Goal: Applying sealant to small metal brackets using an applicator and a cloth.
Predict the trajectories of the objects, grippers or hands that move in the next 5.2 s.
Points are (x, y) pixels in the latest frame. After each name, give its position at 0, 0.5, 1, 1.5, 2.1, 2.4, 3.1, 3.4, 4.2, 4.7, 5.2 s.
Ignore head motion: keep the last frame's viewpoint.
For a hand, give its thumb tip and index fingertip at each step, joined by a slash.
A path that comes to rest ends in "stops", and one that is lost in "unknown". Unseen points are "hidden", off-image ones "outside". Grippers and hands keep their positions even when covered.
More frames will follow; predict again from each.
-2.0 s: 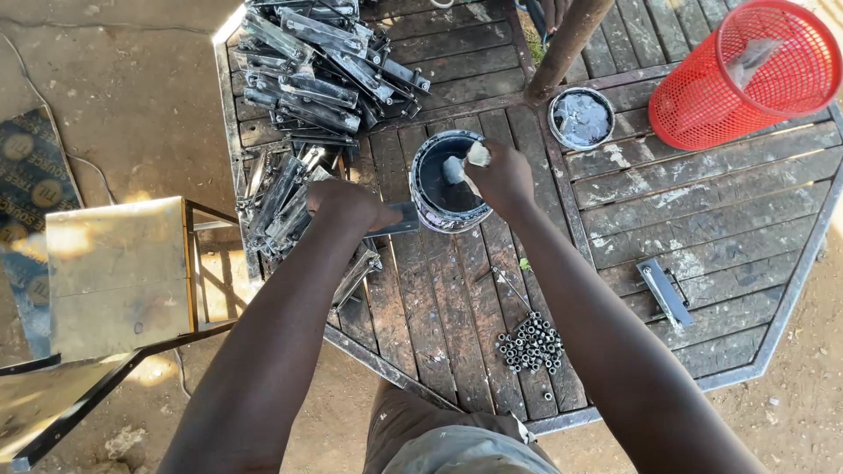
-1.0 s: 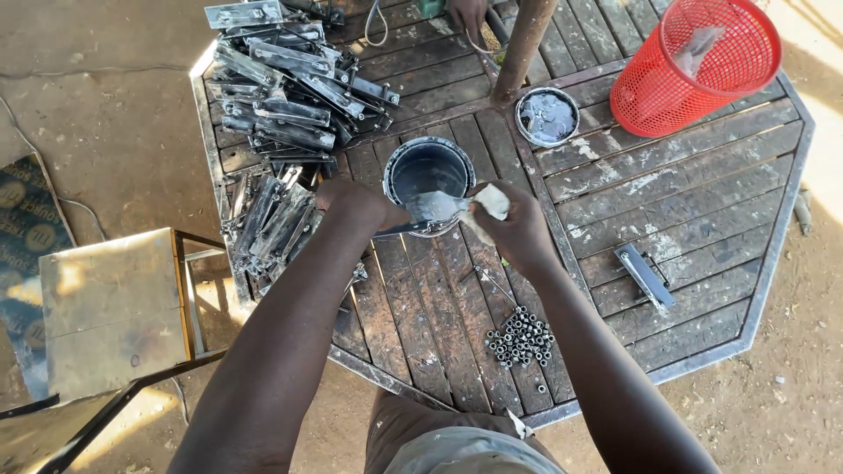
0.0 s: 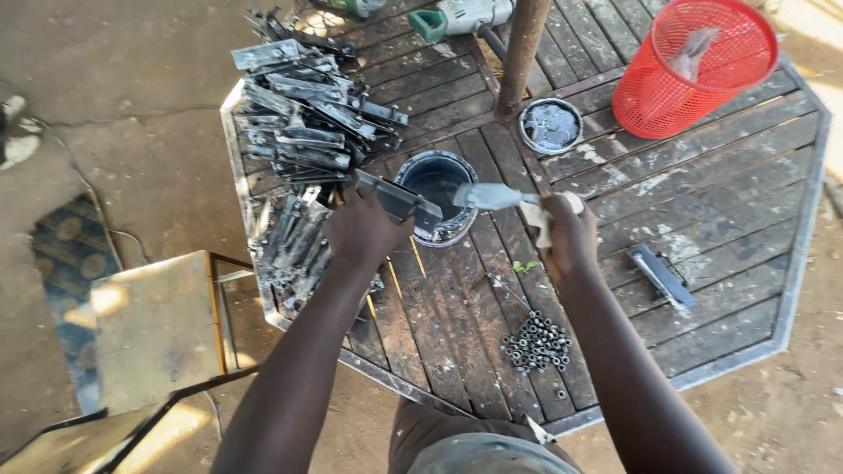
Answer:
paintbrush with cloth-wrapped handle: (511, 198) (484, 234) (488, 241) (481, 238) (472, 260) (453, 257) (463, 248) (463, 249) (515, 245) (475, 191) (478, 197)
metal bracket: (398, 199) (392, 197) (384, 208) (395, 245) (413, 248) (414, 242) (419, 253) (418, 246) (398, 280) (405, 282) (399, 293)
left hand: (415, 223)/(363, 198) (405, 238)/(357, 190) (401, 244)/(349, 200) (403, 249)/(357, 234) (418, 249)/(370, 243) (416, 247)/(373, 244) (418, 249)/(380, 253) (415, 248)/(379, 253) (401, 283)/(365, 299) (403, 278)/(372, 301) (397, 290)/(382, 314)
right hand: (541, 197)/(547, 202) (510, 229)/(515, 236) (514, 229)/(521, 236) (498, 235)/(501, 236) (491, 253)/(496, 255) (477, 248)/(481, 251) (474, 249)/(478, 240) (475, 256)/(479, 244) (533, 264)/(535, 256) (484, 200)/(494, 206) (510, 298)/(520, 291)

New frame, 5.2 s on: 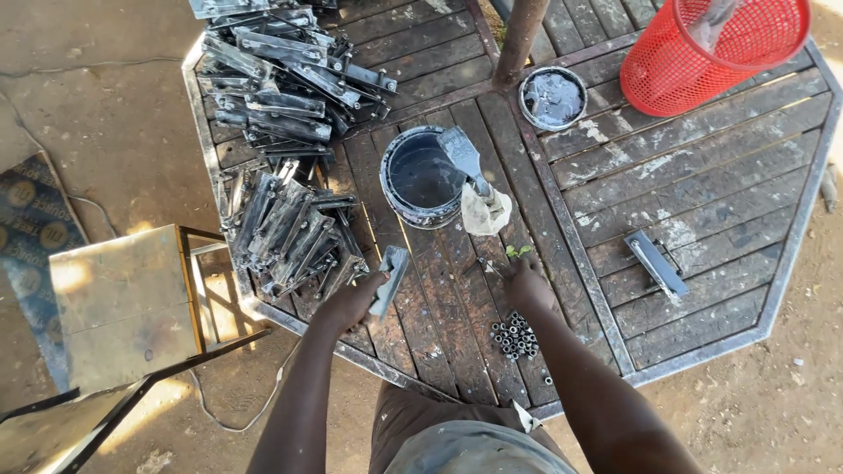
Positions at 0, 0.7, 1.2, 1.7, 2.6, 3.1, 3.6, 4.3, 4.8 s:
metal bracket: (389, 280) (419, 282) (431, 264) (438, 271) (447, 270) (460, 275) (500, 285) (588, 275) (629, 263)
long thin bolt: (501, 271) (483, 257) (474, 267) (468, 293) (473, 286) hidden hidden hidden hidden
left hand: (387, 278)/(370, 301) (399, 272)/(429, 322) (410, 257)/(441, 310) (416, 261)/(444, 312) (428, 257)/(449, 310) (442, 265)/(454, 316) (486, 262)/(490, 318) (520, 268)/(505, 285) (501, 279)/(492, 293)
right hand: (504, 281)/(514, 273) (490, 256)/(478, 267) (482, 262)/(472, 274) (487, 277)/(475, 295) (483, 272)/(488, 259) (460, 293)/(474, 249) (507, 306)/(510, 270) (591, 294)/(609, 278) (634, 283)/(654, 262)

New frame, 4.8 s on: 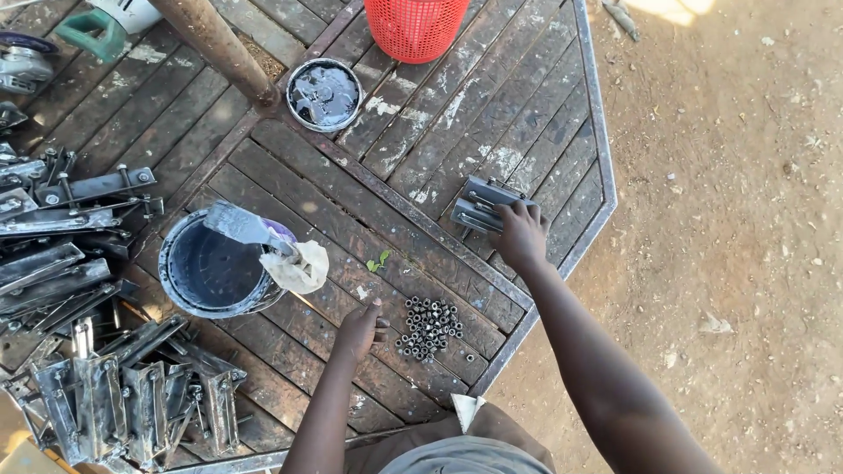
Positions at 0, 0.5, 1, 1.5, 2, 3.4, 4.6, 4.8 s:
metal bracket: (221, 411) (221, 411) (220, 396) (288, 382) (288, 367) (257, 407) (246, 384) (237, 365)
left hand: (380, 301)/(383, 315) (359, 333)/(364, 344) (235, 409)/(193, 428) (298, 394)/(295, 396) (280, 373)/(285, 371) (239, 424)/(241, 412) (259, 407)/(268, 402) (263, 400)/(255, 384)
right hand: (490, 238)/(496, 209) (440, 285)/(445, 262) (365, 367)/(355, 354) (298, 388)/(307, 373) (295, 380)/(303, 374) outside/(285, 470) (274, 338)/(297, 332) (283, 262)/(297, 275)

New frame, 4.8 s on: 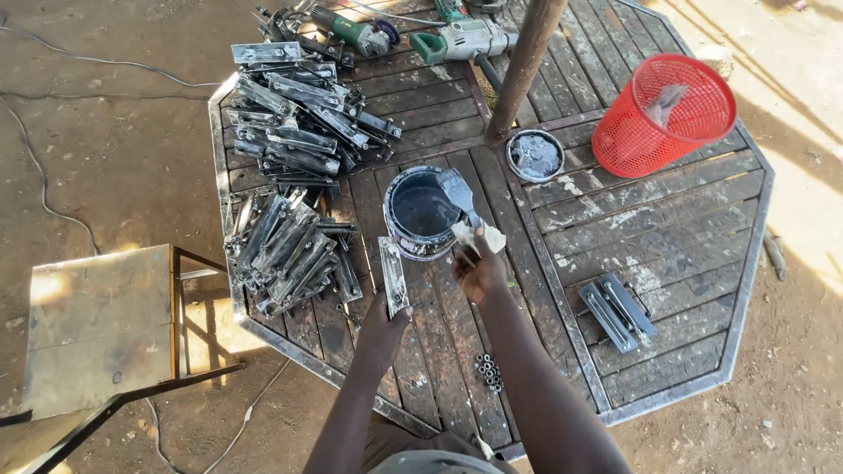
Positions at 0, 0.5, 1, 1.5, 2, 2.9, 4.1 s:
paintbrush with cloth-wrapped handle: (468, 209) (469, 189) (423, 190) (423, 201) (426, 184) (447, 187) (462, 190)
metal bracket: (393, 275) (368, 265) (354, 245) (343, 250) (344, 255) (352, 248) (372, 239)
left hand: (400, 308)/(392, 297) (377, 290)/(354, 287) (349, 265)/(353, 277) (338, 272)/(344, 282) (336, 278)/(344, 285) (347, 274)/(349, 277) (359, 267)/(363, 271)
right hand: (476, 229)/(469, 246) (482, 187)/(489, 184) (422, 194)/(427, 177) (427, 206)/(433, 199) (425, 188)/(435, 182) (455, 183)/(457, 177) (467, 181)/(475, 179)

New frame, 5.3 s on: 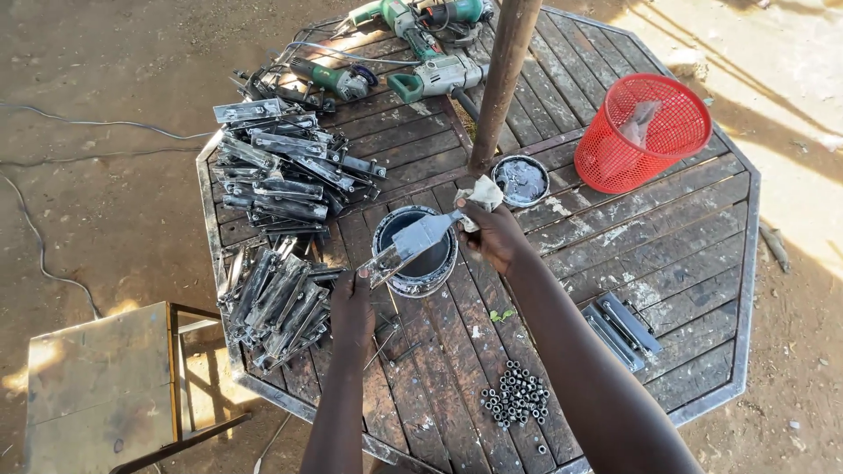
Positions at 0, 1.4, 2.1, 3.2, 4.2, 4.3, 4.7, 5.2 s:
paintbrush with cloth-wrapped handle: (445, 222) (432, 251) (453, 239) (453, 251) (469, 246) (466, 237) (476, 230) (513, 249)
metal bracket: (387, 263) (388, 270) (394, 270) (411, 242) (427, 239) (429, 237) (419, 245) (430, 306)
left hand: (358, 271)/(366, 283) (361, 273)/(372, 283) (376, 268)/(379, 260) (377, 269)/(381, 284) (393, 265)/(394, 276) (394, 265)/(393, 279) (392, 266)/(392, 283) (397, 320)/(395, 338)
right hand: (457, 203)/(461, 207) (421, 261)/(444, 252) (468, 217)/(472, 225) (470, 236)/(465, 226) (487, 232)/(485, 204) (482, 227)/(481, 205) (484, 258)/(494, 230) (517, 245)/(521, 246)

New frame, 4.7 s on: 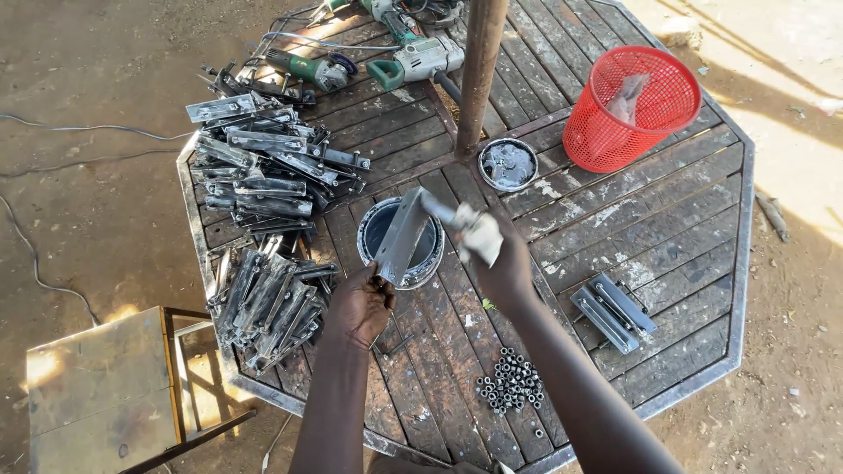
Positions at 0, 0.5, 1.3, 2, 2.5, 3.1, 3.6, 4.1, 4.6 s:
paintbrush with cloth-wrapped handle: (456, 220) (497, 236) (479, 328) (554, 273) (502, 338) (536, 289) (511, 341) (500, 358) (508, 362)
metal bracket: (402, 237) (416, 298) (444, 295) (444, 314) (423, 337) (429, 338) (414, 381) (420, 385) (409, 381)
left hand: (375, 260)/(376, 277) (383, 314)/(383, 332) (412, 316)/(412, 326) (412, 341)/(411, 347) (399, 361)/(402, 356) (395, 368)/(401, 359) (399, 398)/(401, 391) (399, 390)/(391, 381) (381, 390)/(379, 392)
right hand: (465, 248)/(474, 218) (500, 233)/(505, 233) (489, 314)/(490, 298) (579, 272)/(577, 270) (521, 325)/(521, 323) (542, 287)/(544, 293) (520, 337)/(521, 338) (508, 356)/(509, 353) (515, 360)/(514, 358)

